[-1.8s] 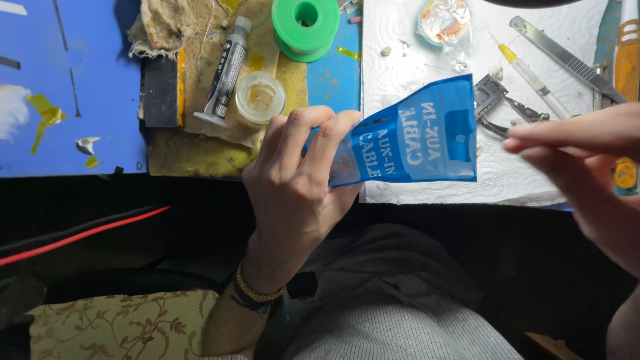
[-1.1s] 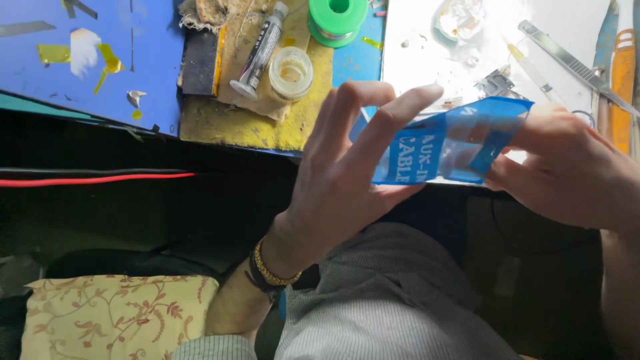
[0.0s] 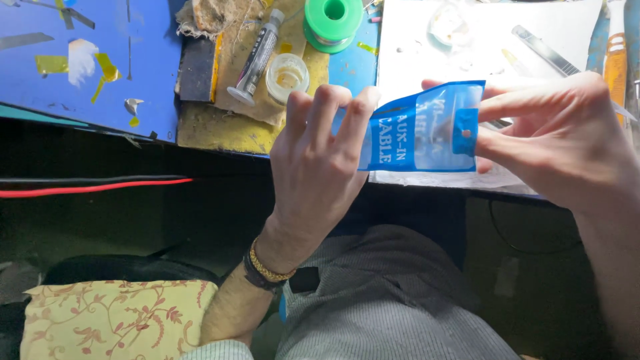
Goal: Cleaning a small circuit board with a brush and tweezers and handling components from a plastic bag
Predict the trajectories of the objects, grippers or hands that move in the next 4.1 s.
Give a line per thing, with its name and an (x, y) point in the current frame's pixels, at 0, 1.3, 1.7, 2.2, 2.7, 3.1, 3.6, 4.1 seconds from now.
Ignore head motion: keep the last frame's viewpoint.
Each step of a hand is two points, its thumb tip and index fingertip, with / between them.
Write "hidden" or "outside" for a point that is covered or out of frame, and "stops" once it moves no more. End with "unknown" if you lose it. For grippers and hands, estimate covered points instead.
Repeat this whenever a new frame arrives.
blue AUX-IN cable plastic bag: (415, 132) (358, 127) (360, 127) (359, 126) (360, 127) (357, 126) (373, 135) (404, 131)
clear plastic component strip: hidden (468, 100) (471, 105) (480, 91) (470, 147) stops
clear strip of metal connectors: hidden hidden hidden (467, 110) (467, 110) (467, 110) (505, 93) (543, 110)
left hand: (339, 113)/(368, 94) (311, 110)/(325, 96) (312, 107)/(326, 98) (313, 109)/(327, 98) (311, 113)/(326, 100) (318, 113)/(326, 101) (371, 164)/(336, 72) (431, 180)/(403, 68)
right hand: (450, 144)/(445, 117) (511, 95)/(504, 100) (510, 92)/(503, 101) (529, 85)/(507, 99) (518, 150)/(523, 167) (461, 121)/(463, 90) (527, 84)/(540, 72) (555, 104)/(586, 90)

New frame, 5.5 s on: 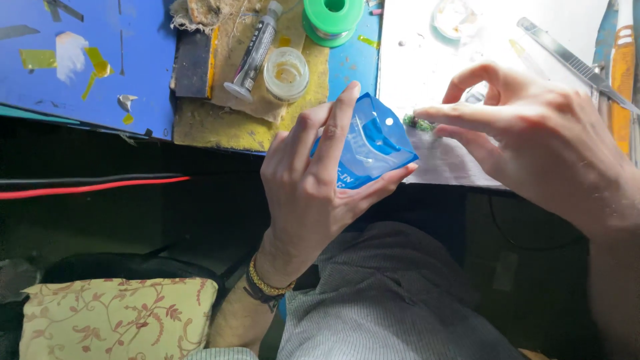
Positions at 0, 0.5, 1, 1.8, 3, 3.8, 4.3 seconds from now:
blue AUX-IN cable plastic bag: (368, 148) (372, 147) (371, 150) (371, 150) (370, 152) (390, 156) (375, 155)
left hand: (416, 166)/(352, 88) (420, 167)/(358, 90) (420, 166)/(353, 90) (418, 171)/(354, 93) (418, 170)/(350, 92) (436, 178)/(376, 96) (419, 175)/(357, 95)
right hand: (451, 128)/(421, 116) (458, 122)/(474, 111) (464, 105)/(470, 69) (441, 117)/(436, 86) (446, 102)/(448, 77) (419, 139)/(431, 99) (443, 93)/(458, 60)

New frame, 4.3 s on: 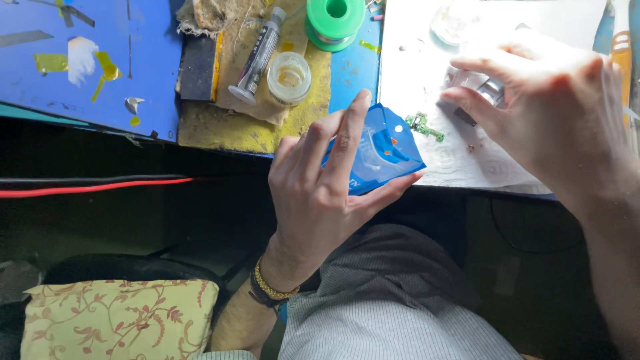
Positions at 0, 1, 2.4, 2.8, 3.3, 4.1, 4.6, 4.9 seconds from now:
blue AUX-IN cable plastic bag: (378, 155) (379, 148) (408, 175) (410, 177) (404, 167) (396, 158) (393, 152) (391, 145)
small clear packet with orange label: hidden hidden hidden hidden (401, 164) (448, 112) (445, 129) (448, 137)
left hand: (422, 176)/(361, 97) (423, 164)/(363, 92) (455, 208)/(403, 117) (449, 193)/(418, 125) (444, 192)/(406, 113) (443, 191)/(425, 120) (434, 175)/(429, 124) (437, 169)/(428, 117)
right hand: (445, 96)/(459, 63) (459, 72)/(454, 60) (458, 158)/(452, 140) (443, 167)/(438, 184) (432, 160)/(428, 153) (454, 114)/(448, 90) (461, 131)/(460, 105) (459, 139)/(462, 115)

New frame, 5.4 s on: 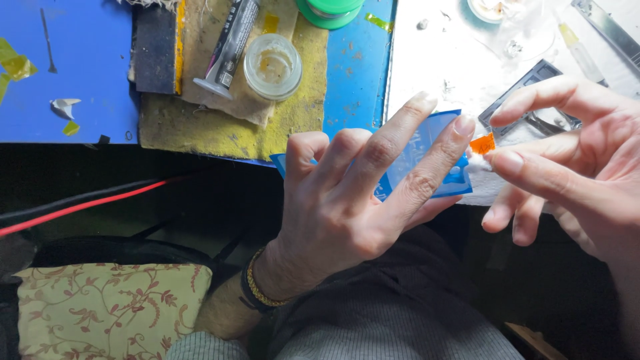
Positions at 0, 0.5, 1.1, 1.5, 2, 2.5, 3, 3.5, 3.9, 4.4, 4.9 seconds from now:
blue AUX-IN cable plastic bag: (412, 160) (410, 164) (413, 177) (421, 194) (411, 170) (404, 164) (404, 168) (413, 173) (402, 181) (399, 175) (402, 186)
black component carrier strip: (520, 92) (520, 92) (520, 92) (520, 92) (520, 92) (521, 93) (540, 97) (494, 112) hidden hidden hidden
small clear packet with orange label: (482, 144) (482, 141) (460, 141) (482, 164) (411, 176) (402, 170) (402, 171) (409, 180) (401, 181) (393, 183) hidden
left hand: (471, 193)/(469, 125) (477, 203)/(457, 120) (480, 212)/(449, 119) (497, 223)/(464, 142) (471, 198)/(430, 112) (456, 187)/(419, 96) (458, 192)/(422, 97) (470, 201)/(413, 101) (459, 200)/(409, 112) (452, 197)/(404, 105) (456, 209)/(402, 119)
right hand: (497, 157)/(496, 122) (489, 152)/(499, 127) (498, 172)/(491, 142) (612, 191)/(593, 167) (582, 156)/(579, 102) (512, 104)/(546, 44) (575, 75)/(599, 29) (544, 78)/(595, 57) (493, 158)/(461, 146) (508, 67)/(502, 67) (458, 163)/(449, 101)

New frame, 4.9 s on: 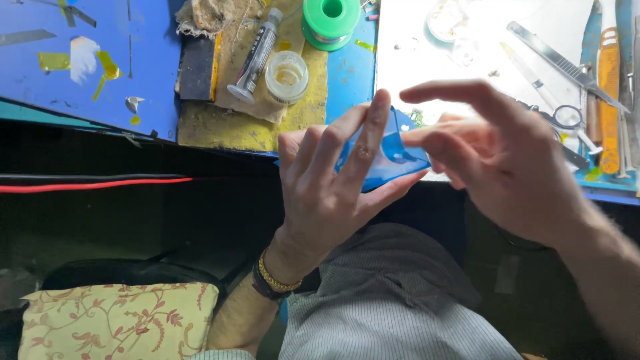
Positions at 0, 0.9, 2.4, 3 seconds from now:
blue AUX-IN cable plastic bag: (385, 155) (400, 132) (380, 164) (318, 174)
small clear packet with metal connector: (463, 55) (464, 96) hidden hidden
left hand: (428, 173)/(381, 102) (449, 157)/(401, 74) (406, 188)/(378, 129) (349, 184)/(306, 139)
right hand: (425, 134)/(415, 93) (469, 77)/(495, 68) (397, 195)/(404, 167) (339, 224)/(326, 171)

